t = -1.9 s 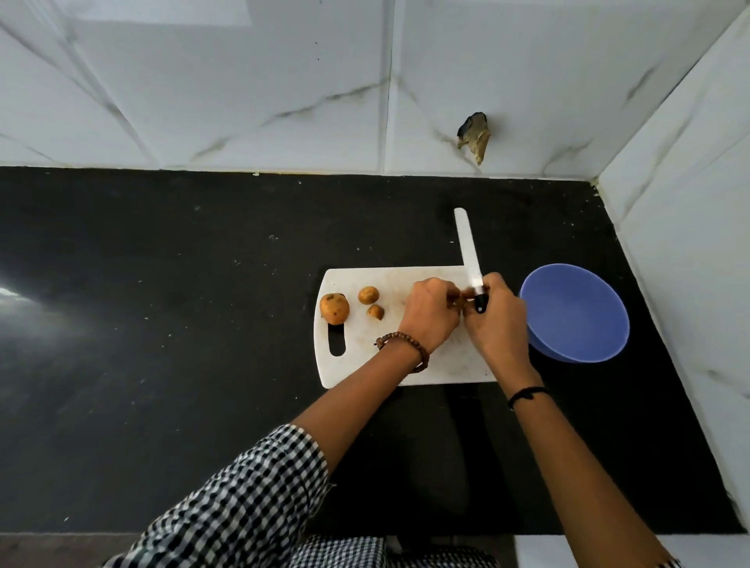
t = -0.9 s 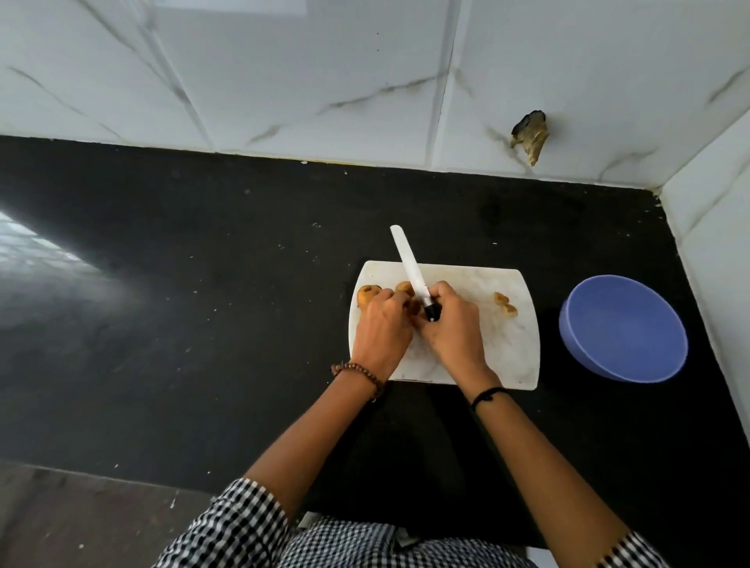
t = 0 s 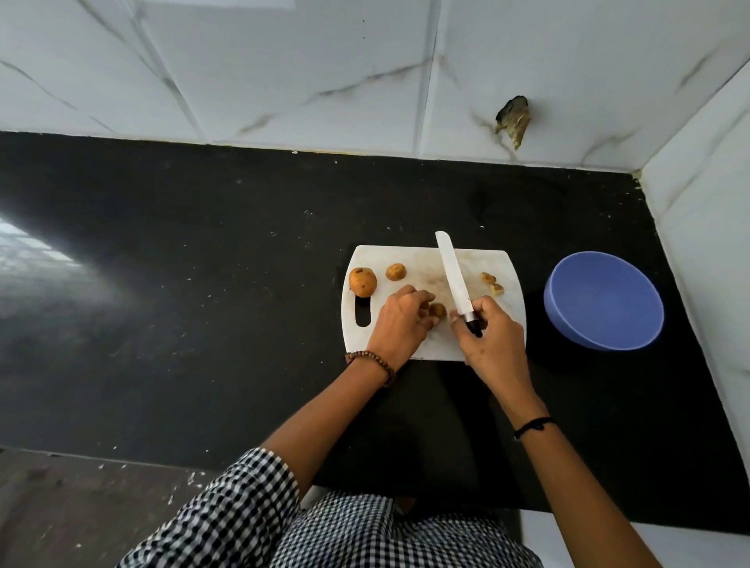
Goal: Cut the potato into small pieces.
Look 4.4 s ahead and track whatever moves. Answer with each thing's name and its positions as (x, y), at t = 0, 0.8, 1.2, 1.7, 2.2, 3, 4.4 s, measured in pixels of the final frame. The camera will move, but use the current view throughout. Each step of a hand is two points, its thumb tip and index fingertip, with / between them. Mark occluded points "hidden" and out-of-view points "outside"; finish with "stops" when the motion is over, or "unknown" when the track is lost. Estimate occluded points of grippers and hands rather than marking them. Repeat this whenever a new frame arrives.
kitchen knife with black handle: (456, 283) (448, 316) (443, 311) (446, 329) (462, 358) (479, 336) (447, 304)
left hand: (433, 317)/(432, 295) (435, 314)/(436, 302) (428, 310)/(431, 308) (429, 313)/(428, 311) (432, 312)/(431, 307) (446, 311)/(447, 304) (441, 313)/(441, 306)
right hand: (449, 316)/(461, 313) (453, 339)/(457, 326) (445, 338)/(456, 317) (454, 355)/(461, 332) (472, 382)/(477, 368) (487, 356)/(484, 364) (451, 339)/(461, 302)

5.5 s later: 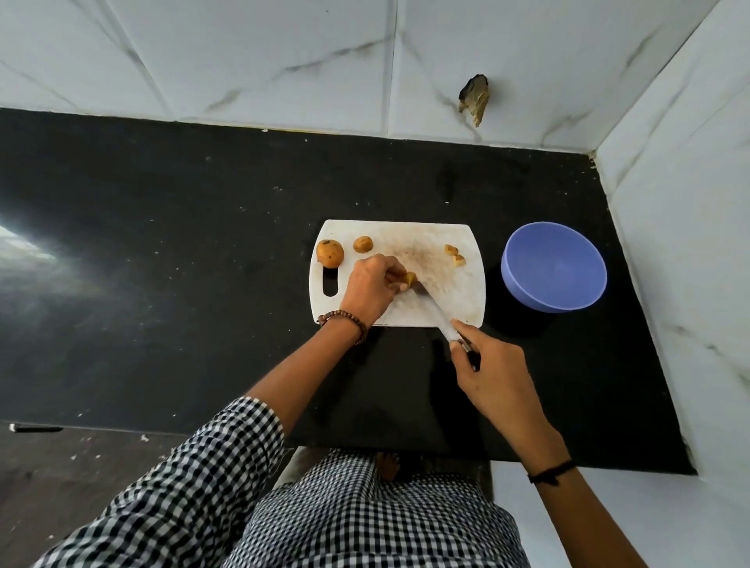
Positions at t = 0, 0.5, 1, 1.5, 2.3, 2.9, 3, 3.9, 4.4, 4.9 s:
kitchen knife with black handle: (441, 320) (417, 252) (460, 218) (465, 213) (454, 213) (466, 214) (458, 212) (442, 217) (429, 188) (416, 184)
tiny brown potato: (408, 279) (410, 280) (446, 247) (446, 239) (444, 239) hidden hidden hidden hidden hidden
left hand: (402, 287)/(403, 278) (400, 282)/(407, 275) (437, 251)/(440, 233) (443, 239)/(447, 238) (435, 238)/(441, 235) (419, 243)/(432, 222) (421, 243)/(431, 224) (378, 240)/(380, 222) (367, 243)/(359, 233) (368, 238)/(366, 232)
right hand: (451, 340)/(457, 315) (413, 281)/(416, 271) (455, 246)/(460, 239) (453, 239)/(457, 232) (443, 239)/(456, 233) (455, 241)/(466, 234) (446, 239)/(461, 230) (434, 238)/(448, 239) (424, 212)/(432, 217) (420, 205)/(427, 203)

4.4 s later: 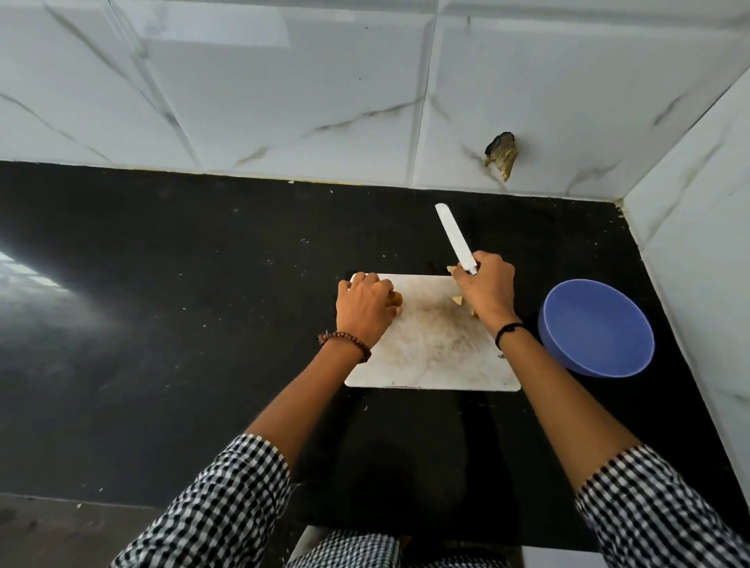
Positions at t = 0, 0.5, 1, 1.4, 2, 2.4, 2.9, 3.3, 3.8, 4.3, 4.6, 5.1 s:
kitchen knife with black handle: (459, 244) (445, 238) (477, 270) (458, 308) (441, 339) (441, 341) (440, 340) (432, 334) (444, 360) (464, 394) (481, 386) (463, 348)
small round brown potato: (395, 300) (401, 298) (419, 316) (428, 333) (427, 332) (427, 332) (427, 333) (429, 333) (429, 332) (429, 332) (428, 332) hidden
left hand: (398, 300)/(389, 288) (398, 295)/(396, 288) (422, 318)/(416, 306) (435, 341)/(423, 323) (426, 335)/(423, 325) (424, 332)/(424, 325) (424, 332)/(422, 327) (419, 331)/(423, 324) (419, 337)/(422, 329) (426, 341)/(423, 334) (428, 346)/(424, 323) (407, 303)/(400, 298)
right hand: (455, 268)/(463, 272) (449, 259)/(456, 256) (474, 294)/(484, 290) (456, 332)/(460, 339) (446, 361)/(447, 349) (445, 368)/(453, 344) (446, 372)/(457, 338) (438, 361)/(446, 331) (452, 388)/(460, 357) (479, 421)/(482, 389) (488, 413)/(490, 411) (468, 367)/(470, 361)

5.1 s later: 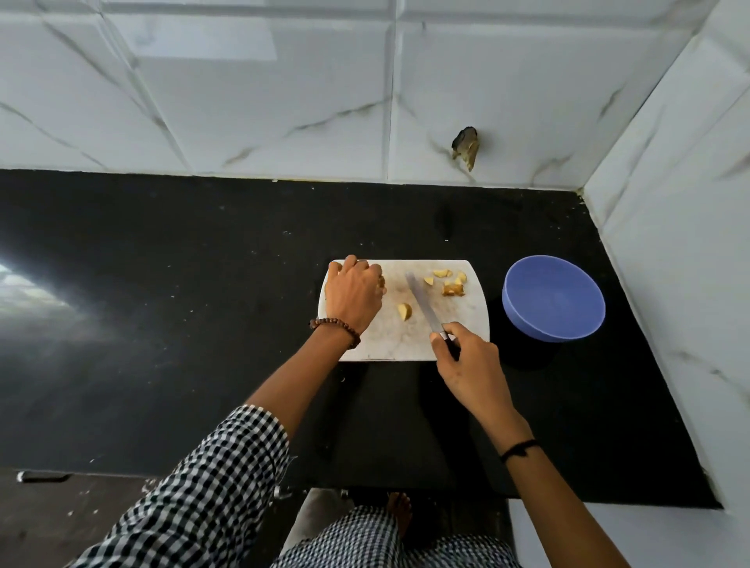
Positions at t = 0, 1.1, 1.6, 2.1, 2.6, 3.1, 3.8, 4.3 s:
kitchen knife with black handle: (430, 316) (421, 312) (415, 311) (409, 311) (425, 349) (436, 328) (398, 257) (419, 263)
cut potato chunk: (404, 312) (408, 308) (404, 307) (404, 307) (409, 313) (408, 314) (384, 308) (392, 306)
left hand: (381, 281)/(375, 277) (405, 310)/(405, 304) (402, 307)/(407, 306) (400, 308)/(405, 308) (400, 311)/(405, 311) (404, 316)/(407, 304) (388, 310)/(384, 310) (394, 309)/(392, 306)
right hand: (434, 331)/(438, 329) (424, 329)/(425, 326) (417, 332)/(421, 320) (413, 336)/(421, 316) (429, 371)/(438, 351) (432, 347)/(445, 356) (396, 290)/(407, 281) (410, 297)/(422, 285)

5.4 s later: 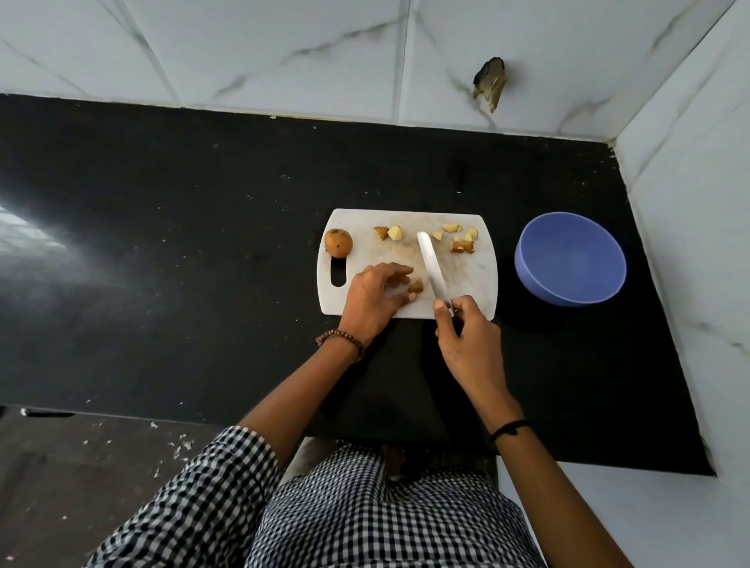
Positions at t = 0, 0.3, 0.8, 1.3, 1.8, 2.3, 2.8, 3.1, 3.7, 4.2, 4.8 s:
kitchen knife with black handle: (437, 278) (429, 289) (427, 291) (422, 293) (434, 319) (460, 318) (446, 297) (447, 277) (465, 220) (435, 210) (420, 216)
cut potato chunk: (416, 286) (416, 287) (416, 288) (414, 287) (412, 285) (416, 287) (415, 288) (416, 288) (459, 246) hidden hidden
pale yellow potato chunk: (395, 233) (395, 233) (395, 233) (395, 233) (395, 233) (395, 233) (395, 233) (395, 233) (395, 233) (401, 240) (408, 248)
left hand: (416, 293)/(410, 270) (411, 289)/(410, 282) (411, 289)/(410, 282) (411, 290)/(411, 283) (411, 289)/(411, 282) (410, 291)/(406, 273) (416, 289)/(416, 281) (416, 286)/(415, 281) (454, 250)/(458, 244) (414, 235)/(419, 221) (409, 249)/(411, 237)
right hand: (438, 301)/(442, 311) (436, 309)/(440, 321) (437, 313)/(434, 330) (430, 315)/(440, 297) (444, 346)/(450, 325) (468, 341)/(467, 343) (452, 316)/(449, 322) (429, 303)/(443, 306) (459, 252)/(468, 240) (432, 245)/(440, 232) (416, 245)/(423, 234)

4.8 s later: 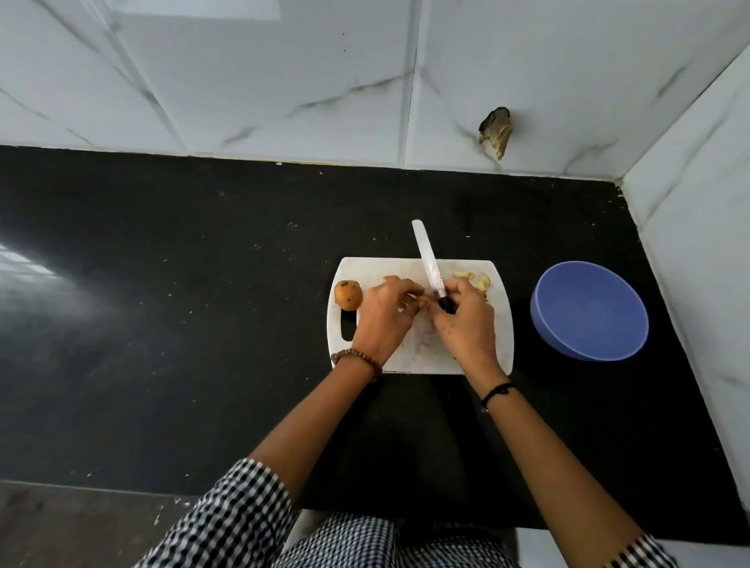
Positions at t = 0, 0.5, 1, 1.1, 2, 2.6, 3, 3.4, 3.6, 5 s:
kitchen knife with black handle: (431, 268) (445, 309) (442, 310) (442, 307) (440, 340) (437, 336) (433, 340) (451, 381) (461, 394) (460, 337)
pale yellow potato chunk: (420, 300) (421, 333) (427, 338) (429, 336) (432, 337) (432, 338) (434, 337) (433, 337) (433, 338) (435, 325)
left hand: (421, 302)/(423, 290) (426, 344)/(419, 318) (426, 345)/(420, 329) (425, 343)/(421, 325) (427, 338)/(424, 332) (428, 337)/(421, 333) (427, 339)/(421, 335) (426, 338)/(422, 332) (427, 340)/(425, 331) (438, 328)/(431, 318)
right hand: (428, 298)/(435, 286) (437, 343)/(448, 328) (434, 337)/(443, 329) (436, 335)/(446, 324) (448, 365)/(453, 341) (446, 373)/(456, 342) (442, 371)/(451, 339) (460, 411)/(467, 379) (477, 425)/(480, 395) (456, 353)/(459, 371)

